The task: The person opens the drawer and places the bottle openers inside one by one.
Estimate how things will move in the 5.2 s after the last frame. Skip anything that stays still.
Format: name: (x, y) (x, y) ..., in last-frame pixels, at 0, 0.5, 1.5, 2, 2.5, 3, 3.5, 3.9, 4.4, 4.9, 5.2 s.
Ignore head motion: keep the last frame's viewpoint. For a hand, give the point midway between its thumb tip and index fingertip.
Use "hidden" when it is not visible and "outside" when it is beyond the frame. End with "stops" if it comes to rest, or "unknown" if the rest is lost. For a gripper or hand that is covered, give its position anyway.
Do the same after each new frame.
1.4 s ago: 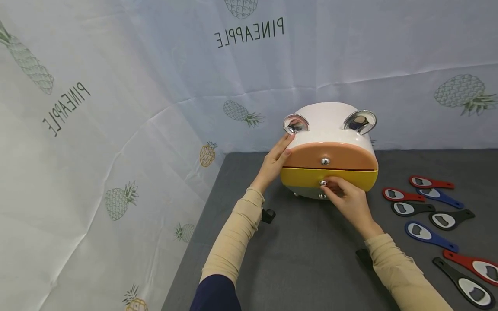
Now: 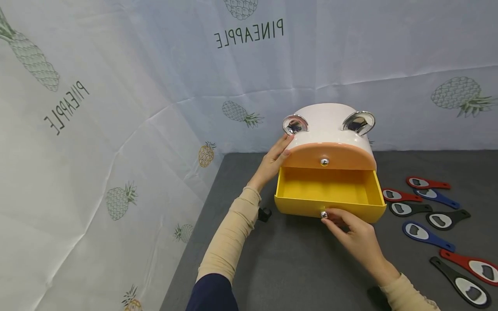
blue bottle opener: (426, 236) (426, 236) (426, 236) (426, 236) (426, 236) (426, 236) (427, 237) (426, 236) (425, 234) (431, 219) (431, 206)
right hand: (326, 222) (328, 233) (345, 238) (427, 224) (450, 221) (441, 239) (443, 242) (440, 244) (439, 240) (443, 222) (444, 209)

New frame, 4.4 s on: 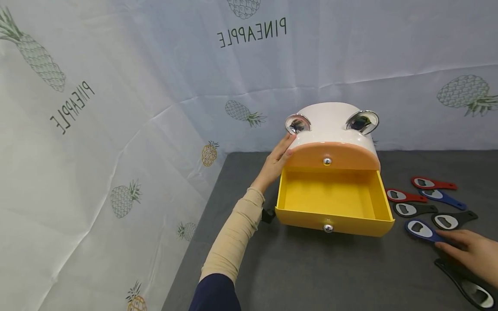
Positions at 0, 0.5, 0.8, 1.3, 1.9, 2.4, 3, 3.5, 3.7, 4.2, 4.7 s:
blue bottle opener: (430, 235) (435, 220) (435, 207) (405, 187) (331, 185) (313, 187) (309, 201) stops
right hand: (444, 242) (448, 223) (449, 210) (415, 192) (339, 191) (318, 190) (311, 202) (315, 207) (317, 206) (316, 202) (318, 196)

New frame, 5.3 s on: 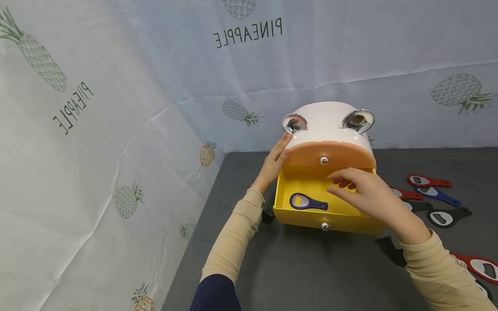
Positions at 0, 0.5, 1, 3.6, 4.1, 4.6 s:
red bottle opener: (475, 265) (475, 265) (475, 265) hidden hidden (426, 201)
right hand: (331, 188) (368, 189) (430, 196) unknown

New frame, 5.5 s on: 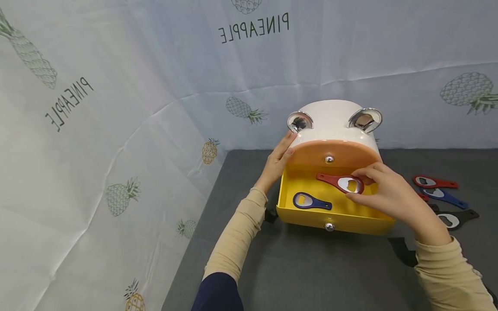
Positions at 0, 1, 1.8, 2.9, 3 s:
red bottle opener: (342, 182) (329, 192) (331, 197) stops
right hand: (353, 192) (343, 201) (343, 207) (342, 187) (347, 185)

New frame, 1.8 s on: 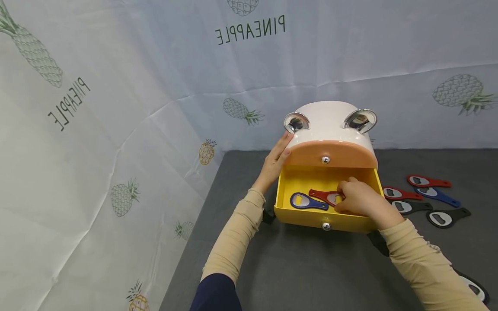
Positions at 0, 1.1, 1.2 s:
right hand: (339, 206) (338, 186) (343, 185)

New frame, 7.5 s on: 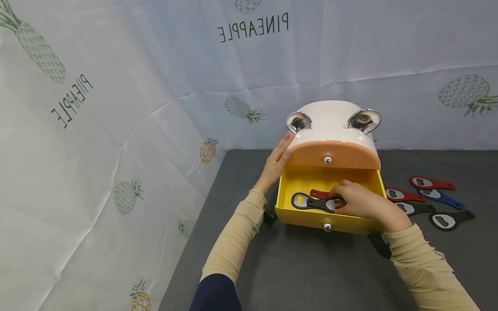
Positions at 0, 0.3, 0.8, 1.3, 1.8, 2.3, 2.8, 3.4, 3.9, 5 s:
black bottle opener: (413, 208) (413, 208) (413, 208) (413, 208) (413, 208) (413, 208) (413, 208) (416, 207) (414, 208) (425, 198)
right hand: (333, 209) (332, 209) (331, 203) (339, 192) (382, 181) (419, 187) (427, 197) (432, 210) (432, 215) (446, 204)

